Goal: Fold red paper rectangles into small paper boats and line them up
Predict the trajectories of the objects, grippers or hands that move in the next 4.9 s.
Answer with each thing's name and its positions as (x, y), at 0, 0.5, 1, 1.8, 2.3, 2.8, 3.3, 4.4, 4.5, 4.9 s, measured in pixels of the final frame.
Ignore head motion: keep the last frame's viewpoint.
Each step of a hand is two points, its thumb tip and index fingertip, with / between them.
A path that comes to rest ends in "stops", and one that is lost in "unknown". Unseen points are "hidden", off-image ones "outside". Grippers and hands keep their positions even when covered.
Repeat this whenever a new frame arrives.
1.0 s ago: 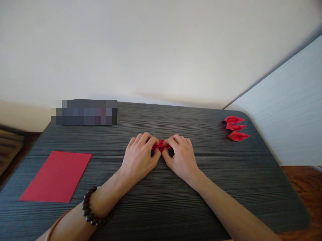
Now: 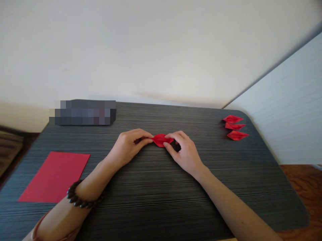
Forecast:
red paper boat: (161, 140) (160, 140) (161, 139) (162, 137) (228, 146) (244, 146) stops
red paper rectangle: (56, 176) (56, 176) (56, 176) (56, 176) (56, 176) (56, 176) (56, 176) (64, 162) (62, 159) (73, 157)
stack of red paper sheets: (56, 177) (56, 177) (56, 177) (56, 177) (56, 177) (56, 177) (56, 177) (54, 169) (50, 168) (60, 172)
left hand: (152, 139)/(154, 139) (150, 139)/(153, 141) (151, 141)/(154, 138) (153, 142)/(152, 135) (167, 149)/(168, 144) (171, 153)/(172, 140) (168, 160)/(172, 145) (85, 169)/(82, 175) (80, 167)/(78, 172) (83, 166)/(78, 165)
right hand: (168, 143)/(166, 138) (171, 140)/(166, 138) (172, 138)/(167, 135) (176, 136)/(172, 134) (250, 151)/(242, 145) (261, 149)/(260, 141) (197, 152)/(193, 144) (163, 147)/(159, 139) stops

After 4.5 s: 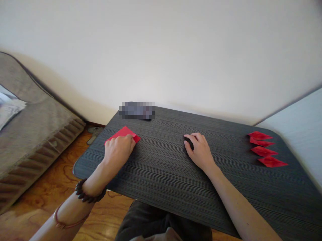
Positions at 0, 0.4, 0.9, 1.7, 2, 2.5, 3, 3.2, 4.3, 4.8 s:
red paper rectangle: (124, 133) (131, 133) (188, 138) (190, 144) (189, 145) (187, 140) stops
stack of red paper sheets: (121, 135) (127, 137) stops
left hand: (134, 139)/(130, 144) (138, 137)/(133, 138) (185, 130)/(183, 128) (185, 132)/(186, 138) (183, 129)/(186, 136) (183, 131)/(184, 132) (184, 136)/(184, 134) stops
right hand: (187, 142)/(184, 136) (187, 142)/(184, 137) (197, 137)/(198, 128) (199, 140)/(194, 134) (199, 142)/(192, 135) (195, 138)/(193, 135) (194, 140)/(194, 135) (194, 140)/(194, 136) (193, 143)/(193, 136) (192, 144)/(193, 136)

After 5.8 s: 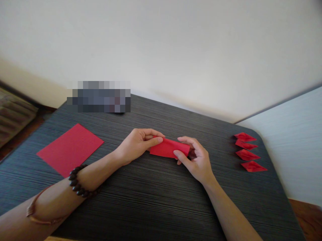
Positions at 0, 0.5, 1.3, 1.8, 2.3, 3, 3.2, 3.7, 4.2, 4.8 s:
red paper rectangle: (168, 149) (168, 149) (170, 155) (170, 157) (169, 151) (169, 158) (169, 158) (173, 156) (167, 158) (166, 154)
left hand: (163, 139)/(165, 139) (165, 141)/(165, 140) (167, 150)/(169, 149) (168, 150)/(170, 149) (165, 142)/(164, 142) (168, 147)/(168, 147) (168, 150)/(168, 148) (160, 145)/(163, 147) (166, 150)/(166, 153) (165, 144)/(165, 147)
right hand: (176, 153)/(178, 140) (177, 153)/(177, 140) (176, 152)/(174, 149) (176, 151)/(172, 152) (185, 149)/(181, 151) (176, 150)/(174, 155) (175, 151)/(173, 156) (179, 151)/(177, 154) (174, 154)/(171, 156) (180, 148)/(175, 145)

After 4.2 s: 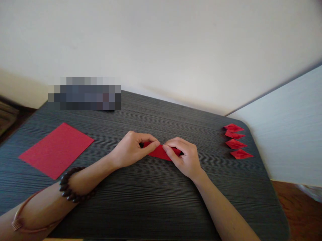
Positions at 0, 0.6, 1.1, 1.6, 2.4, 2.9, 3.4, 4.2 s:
red paper rectangle: (160, 152) (159, 149) (163, 150) (167, 151) (157, 146) (165, 144) (159, 148) (159, 146)
left hand: (159, 144)/(160, 148) (157, 139)/(158, 142) (155, 142)/(157, 145) (154, 137)/(157, 140) (154, 138)/(155, 141) (152, 137)/(154, 140) (157, 143)/(159, 142) (155, 144)/(162, 137)
right hand: (166, 147)/(164, 150) (172, 142)/(167, 139) (171, 145)/(169, 148) (175, 144)/(173, 147) (181, 141)/(177, 144) (179, 139)/(176, 142) (168, 142)/(170, 141) (167, 144)/(170, 146)

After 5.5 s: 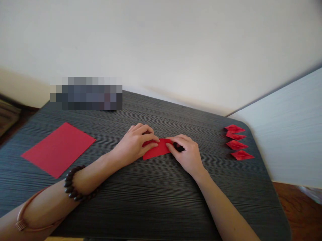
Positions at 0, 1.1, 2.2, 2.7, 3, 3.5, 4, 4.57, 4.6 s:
right hand: (169, 144)/(166, 140) (168, 152)/(158, 145) (169, 151)/(160, 145) (169, 153)/(160, 147) (168, 153)/(159, 148) (167, 153)/(158, 148) (173, 155)/(165, 155) (175, 155)/(171, 160) (175, 155)/(170, 159)

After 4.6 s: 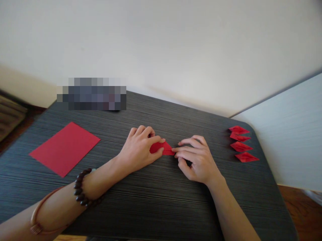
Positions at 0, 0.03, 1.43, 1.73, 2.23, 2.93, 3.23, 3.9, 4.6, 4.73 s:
red paper rectangle: (159, 147) (160, 147) (163, 138) (163, 139) (164, 141) (165, 142) (162, 146) (164, 147) (166, 152) (166, 153)
left hand: (162, 147)/(164, 141) (162, 147)/(164, 141) (156, 138)/(158, 128) (157, 139)/(157, 132) (156, 138)/(156, 132) (159, 137)/(158, 135) (158, 139)/(161, 136) (158, 145)/(163, 145) (155, 149)/(165, 149) (155, 150)/(163, 152)
right hand: (179, 156)/(175, 161) (179, 156)/(174, 160) (177, 145)/(173, 138) (171, 148)/(169, 139) (171, 145)/(172, 135) (173, 143)/(172, 148) (169, 146)/(168, 140) (169, 146)/(169, 139) (174, 143)/(169, 142) (173, 143)/(169, 142)

